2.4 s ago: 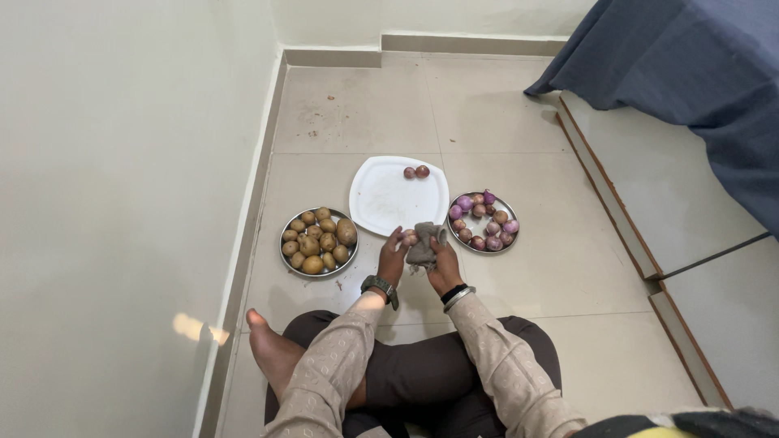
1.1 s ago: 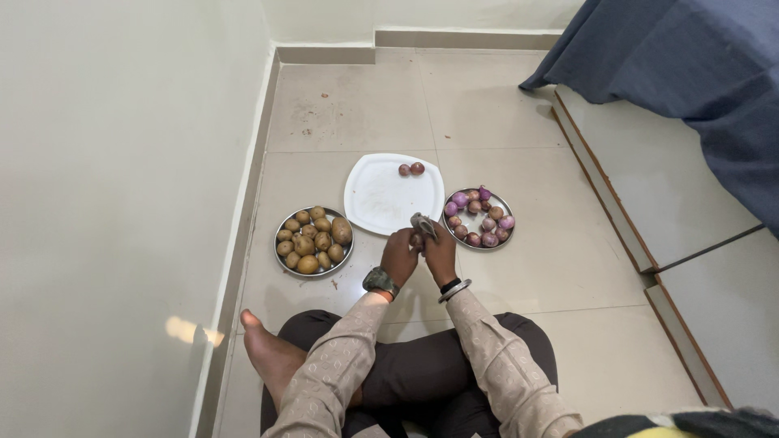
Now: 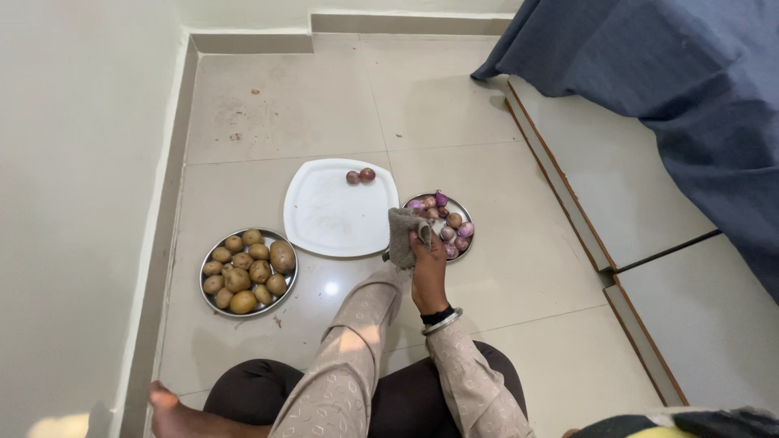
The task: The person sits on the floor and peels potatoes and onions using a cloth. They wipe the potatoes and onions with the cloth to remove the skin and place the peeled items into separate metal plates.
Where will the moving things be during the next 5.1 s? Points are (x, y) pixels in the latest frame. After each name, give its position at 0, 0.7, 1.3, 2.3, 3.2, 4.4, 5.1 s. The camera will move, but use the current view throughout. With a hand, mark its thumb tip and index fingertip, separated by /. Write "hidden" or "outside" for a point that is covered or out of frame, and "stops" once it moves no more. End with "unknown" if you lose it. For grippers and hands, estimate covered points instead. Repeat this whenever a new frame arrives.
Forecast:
grey cloth: (405, 236) (444, 226) (407, 225) (360, 244) (383, 239) (351, 249) (370, 240)
small reddish onion: (353, 178) (361, 176) (381, 212) (338, 258) (359, 268) (323, 258) (350, 257)
left hand: (428, 236)/(424, 222) (362, 190)/(365, 178) (384, 220)/(382, 209) (352, 249)/(344, 229) (375, 258)/(360, 224) (346, 244)/(327, 217) (365, 247)/(360, 235)
right hand: (414, 233)/(409, 221) (458, 222)/(458, 212) (415, 224)/(413, 211) (368, 257)/(366, 229) (384, 247)/(381, 226) (363, 263)/(355, 235) (372, 251)/(370, 226)

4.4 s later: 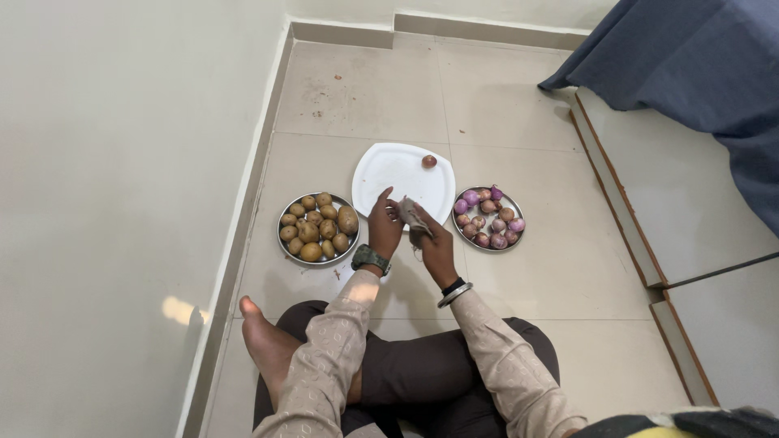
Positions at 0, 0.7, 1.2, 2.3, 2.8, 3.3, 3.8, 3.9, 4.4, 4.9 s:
grey cloth: (413, 217) (431, 210) (427, 213) (434, 212) (421, 218) (424, 218) (434, 219) stops
small reddish onion: (396, 213) (418, 216) (412, 214) (419, 217) (401, 213) (406, 218) (421, 226) (429, 231) (424, 228) (423, 227)
left hand: (406, 214)/(393, 188) (422, 220)/(418, 209) (413, 210)/(417, 208) (422, 216)/(418, 212) (408, 210)/(408, 205) (413, 213)/(411, 210) (423, 223)/(422, 217) (431, 232)/(429, 225) (425, 229)/(421, 222) (426, 227)/(422, 221)
right hand: (421, 230)/(418, 205) (432, 220)/(433, 198) (431, 221)/(430, 198) (435, 217)/(431, 204) (425, 222)/(422, 206) (427, 222)/(424, 207) (435, 222)/(432, 210) stops

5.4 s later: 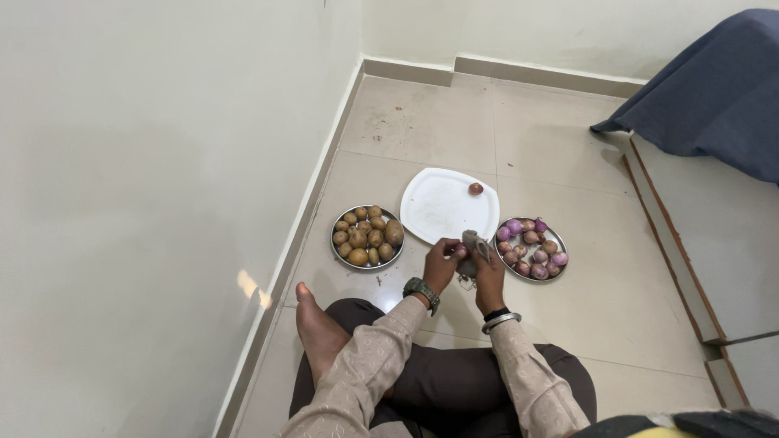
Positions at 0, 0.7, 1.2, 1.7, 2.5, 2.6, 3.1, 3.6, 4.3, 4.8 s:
grey cloth: (473, 249) (456, 251) (459, 252) (463, 249) (462, 257) (455, 257) (463, 257) (469, 254) (483, 251) (477, 252)
small reddish onion: (460, 252) (438, 245) (441, 248) (443, 250) (447, 248) (437, 249) (447, 248) (457, 257) (473, 265) (456, 257)
left hand: (462, 251)/(459, 244) (445, 242)/(441, 237) (448, 246)/(445, 242) (451, 250)/(448, 246) (449, 245)/(445, 243) (442, 246)/(440, 243) (452, 248)/(447, 244) (460, 256)/(456, 252) (476, 265)/(474, 260) (461, 259)/(459, 256)
right hand: (476, 251)/(471, 242) (462, 255)/(459, 242) (465, 258)/(462, 245) (463, 253)/(460, 241) (466, 256)/(461, 246) (460, 259)/(456, 246) (469, 257)/(465, 246) (474, 256)/(469, 245) (485, 255)/(480, 244) (481, 253)/(472, 243)

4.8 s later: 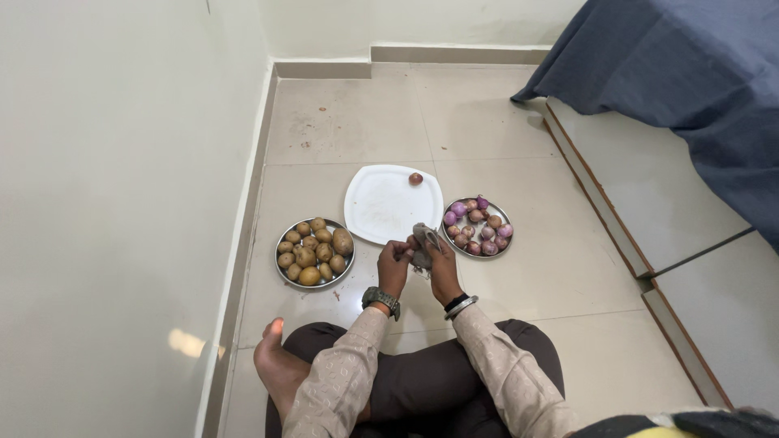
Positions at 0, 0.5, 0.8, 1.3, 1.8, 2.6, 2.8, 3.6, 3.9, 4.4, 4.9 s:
grey cloth: (424, 242) (421, 243) (428, 238) (425, 244) (414, 241) (403, 254) (416, 243) (428, 245) (401, 255) (403, 252) (408, 251)
small reddish onion: (407, 251) (407, 250) (418, 250) (406, 246) (399, 247) (390, 241) (398, 246) (413, 251) (387, 241) (389, 242) (393, 244)
left hand: (412, 251)/(408, 248) (411, 247)/(408, 245) (416, 248)/(420, 244) (409, 244)/(410, 238) (407, 246)/(402, 238) (385, 242)/(390, 235) (392, 247)/(395, 238) (409, 251)/(415, 243) (383, 241)/(387, 233) (385, 242)/(390, 235) (389, 243)/(393, 237)
right hand: (428, 242)/(417, 235) (425, 242)/(418, 234) (435, 238)/(426, 233) (435, 238)/(426, 231) (417, 247)/(416, 230) (412, 266)/(397, 243) (419, 259)/(409, 234) (426, 253)/(422, 232) (408, 268)/(396, 247) (409, 266)/(398, 242) (414, 262)/(403, 241)

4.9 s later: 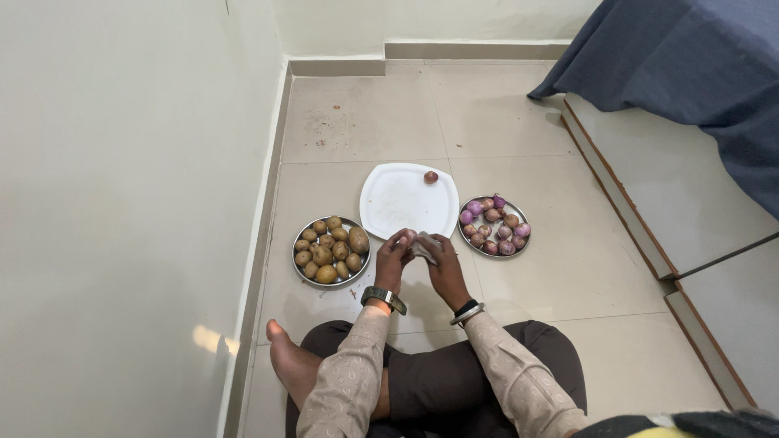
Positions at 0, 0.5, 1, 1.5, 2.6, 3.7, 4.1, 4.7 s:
left hand: (404, 238)/(408, 232) (416, 241)/(419, 234) (420, 244)/(423, 238) (422, 246)/(421, 237) (403, 242)/(402, 235) (423, 248)/(422, 238) (409, 242)/(409, 235) (418, 244)/(420, 239)

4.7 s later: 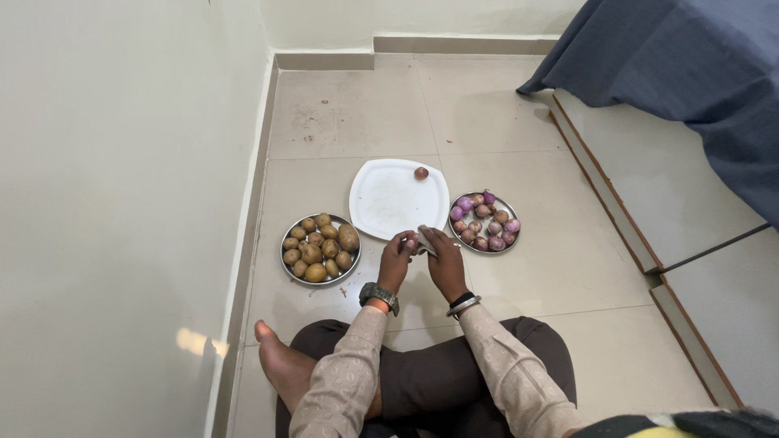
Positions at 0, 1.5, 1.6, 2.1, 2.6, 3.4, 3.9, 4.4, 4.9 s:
right hand: (432, 253)/(422, 227) (423, 261)/(413, 234) (430, 256)/(421, 229) (431, 254)/(423, 228) (432, 254)/(423, 228) (428, 255)/(421, 231) (429, 251)/(423, 230) (426, 254)/(422, 239) (420, 258)/(415, 243)

